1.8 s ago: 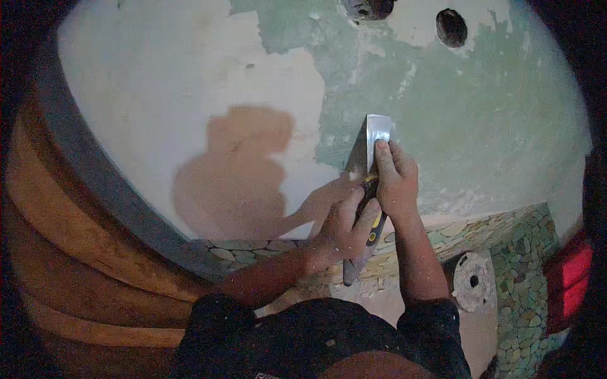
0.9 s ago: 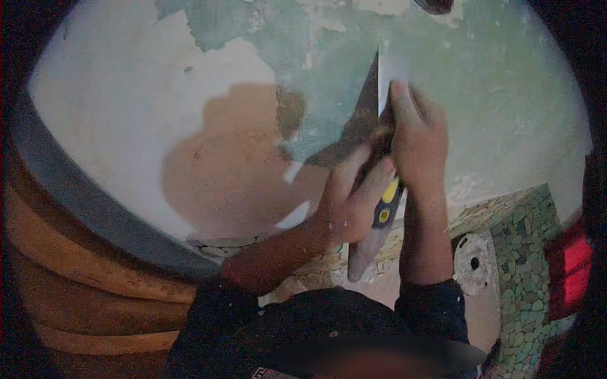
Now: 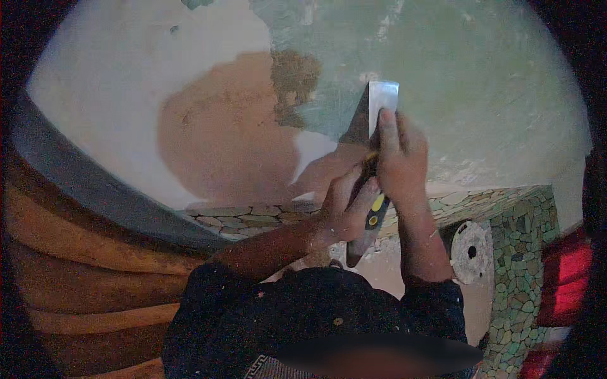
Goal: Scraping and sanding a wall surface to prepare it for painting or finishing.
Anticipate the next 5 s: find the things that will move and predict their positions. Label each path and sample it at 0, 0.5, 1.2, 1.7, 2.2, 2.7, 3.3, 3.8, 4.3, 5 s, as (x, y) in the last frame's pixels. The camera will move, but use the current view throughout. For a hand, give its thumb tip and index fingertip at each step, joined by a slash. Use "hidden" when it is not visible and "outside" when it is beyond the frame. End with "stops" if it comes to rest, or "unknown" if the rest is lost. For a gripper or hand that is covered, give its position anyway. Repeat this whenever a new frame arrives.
metal scraper with black and yellow handle: (376, 154) (342, 184) (316, 179) (316, 178) (268, 199) (244, 249) (257, 230) (257, 220) stops
folded sheet of sandpaper: (360, 244) (345, 252) (324, 244) (336, 193) (373, 216) (420, 174) (420, 171) (475, 166) (491, 162) (441, 176)
left hand: (369, 185)/(378, 168) (344, 204)/(346, 177) (331, 212)/(327, 179) (338, 201)/(335, 188) (301, 219)/(300, 208) (235, 236)/(243, 235) (270, 230)/(268, 224) (267, 214)/(264, 207) (267, 210)/(264, 203) (269, 209)/(265, 203)
right hand: (381, 119)/(378, 136) (335, 140)/(345, 156) (313, 140)/(321, 152) (337, 215)/(344, 188) (357, 228)/(371, 213) (410, 175)/(430, 174) (410, 169)/(447, 170) (467, 169)/(481, 166) (483, 166)/(494, 166) (447, 174)/(467, 172)

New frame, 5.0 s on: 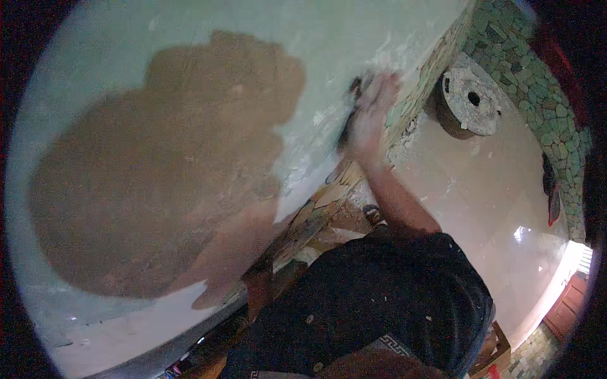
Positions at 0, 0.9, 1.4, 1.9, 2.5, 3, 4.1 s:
folded sheet of sandpaper: (361, 98) (433, 12) (392, 61) (339, 129) (357, 109) (387, 83) (427, 17)
right hand: (368, 88)/(389, 61) (410, 18)/(424, 5) (388, 65)/(406, 40) (345, 115)/(371, 82) (361, 98)/(381, 67) (387, 83)/(405, 64) (416, 20)/(427, 7)

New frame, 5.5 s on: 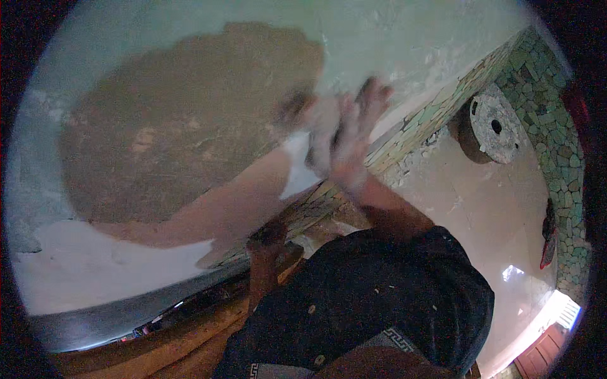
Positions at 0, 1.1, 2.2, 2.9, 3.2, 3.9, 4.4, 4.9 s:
folded sheet of sandpaper: (325, 114) (425, 62) (324, 121) (260, 136) (244, 142) (176, 160) (67, 200) (108, 193)
left hand: (279, 226)/(276, 218) (281, 226)/(274, 217) (255, 221)/(265, 213) (252, 225)/(259, 213) (263, 230)/(267, 224) (254, 237)/(259, 229) stops
right hand: (328, 113)/(360, 72) (414, 77)/(436, 59) (325, 127)/(315, 107) (269, 161)/(236, 147) (271, 160)/(236, 146) (202, 170)/(158, 160) (99, 194)/(56, 202) (143, 189)/(104, 200)

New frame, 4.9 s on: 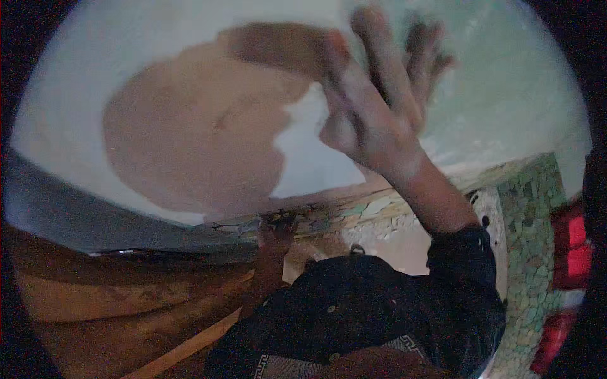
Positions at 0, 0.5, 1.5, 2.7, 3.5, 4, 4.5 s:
folded sheet of sandpaper: (318, 52) (438, 138) (369, 45) (397, 95) (364, 75) hidden hidden
left hand: (261, 217)/(273, 211) (261, 219)/(271, 215) (261, 216)/(268, 209) (278, 221)/(277, 213) (261, 215)/(273, 209) stops
right hand: (348, 85)/(332, 52) (426, 145)/(426, 127) (384, 64)/(379, 16) (388, 115)/(426, 77) (332, 130)/(381, 58) unknown

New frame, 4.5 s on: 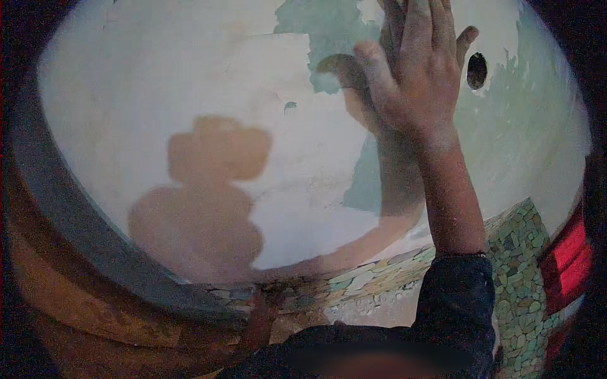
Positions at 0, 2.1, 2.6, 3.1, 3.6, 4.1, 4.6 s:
folded sheet of sandpaper: (395, 19) (297, 102) (293, 136) outside (348, 135) (331, 223) (436, 34)
left hand: (256, 286)/(269, 281) (256, 285)/(270, 281) (256, 286)/(272, 282) (252, 289)/(266, 284) (258, 287)/(270, 283) (268, 288)/(273, 282) (258, 288)/(270, 282)
right hand: (370, 62)/(420, 4) (281, 179)/(323, 86) (286, 187)/(297, 102) (337, 20)/outside (332, 24)/outside (318, 238)/(342, 201) (425, 59)/(455, 23)

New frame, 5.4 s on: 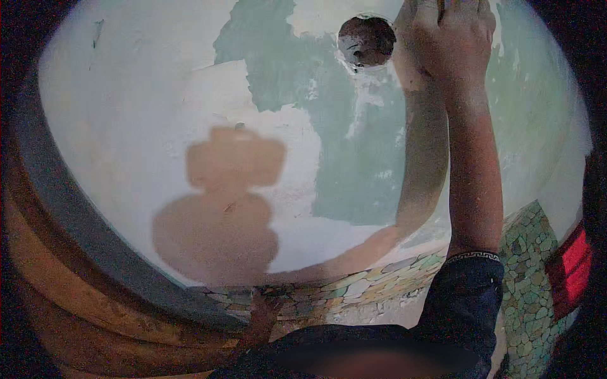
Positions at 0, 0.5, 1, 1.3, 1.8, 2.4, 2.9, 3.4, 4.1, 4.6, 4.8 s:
metal scraper with black and yellow handle: (268, 299) (266, 297) (266, 298) (264, 297) (267, 296) (270, 298) (291, 305) (305, 287) (333, 265) (365, 265) (372, 259)
folded sheet of sandpaper: (426, 60) (443, 76) (375, 186) (429, 132) (346, 233) (401, 234) (365, 269) (345, 264) (367, 267) hidden hidden
left hand: (256, 288)/(267, 285) (253, 292)/(265, 287) (253, 296)/(262, 288) (252, 293)/(263, 292) (252, 292)/(265, 288) (259, 294)/(272, 294) (291, 301)/(298, 297) (312, 291)/(310, 281) (341, 269)/(343, 261) (362, 272)/(363, 250) (362, 260)/(359, 233)
right hand: outside (421, 96)/(451, 77) (370, 197)/(386, 188) (405, 161)/(417, 153) (349, 241)/(359, 232) (394, 233)/(406, 226) (368, 274)/(370, 262) (354, 275)/(359, 262) (373, 270)/(381, 252) (377, 273)/(377, 247) (373, 270)/(371, 248)

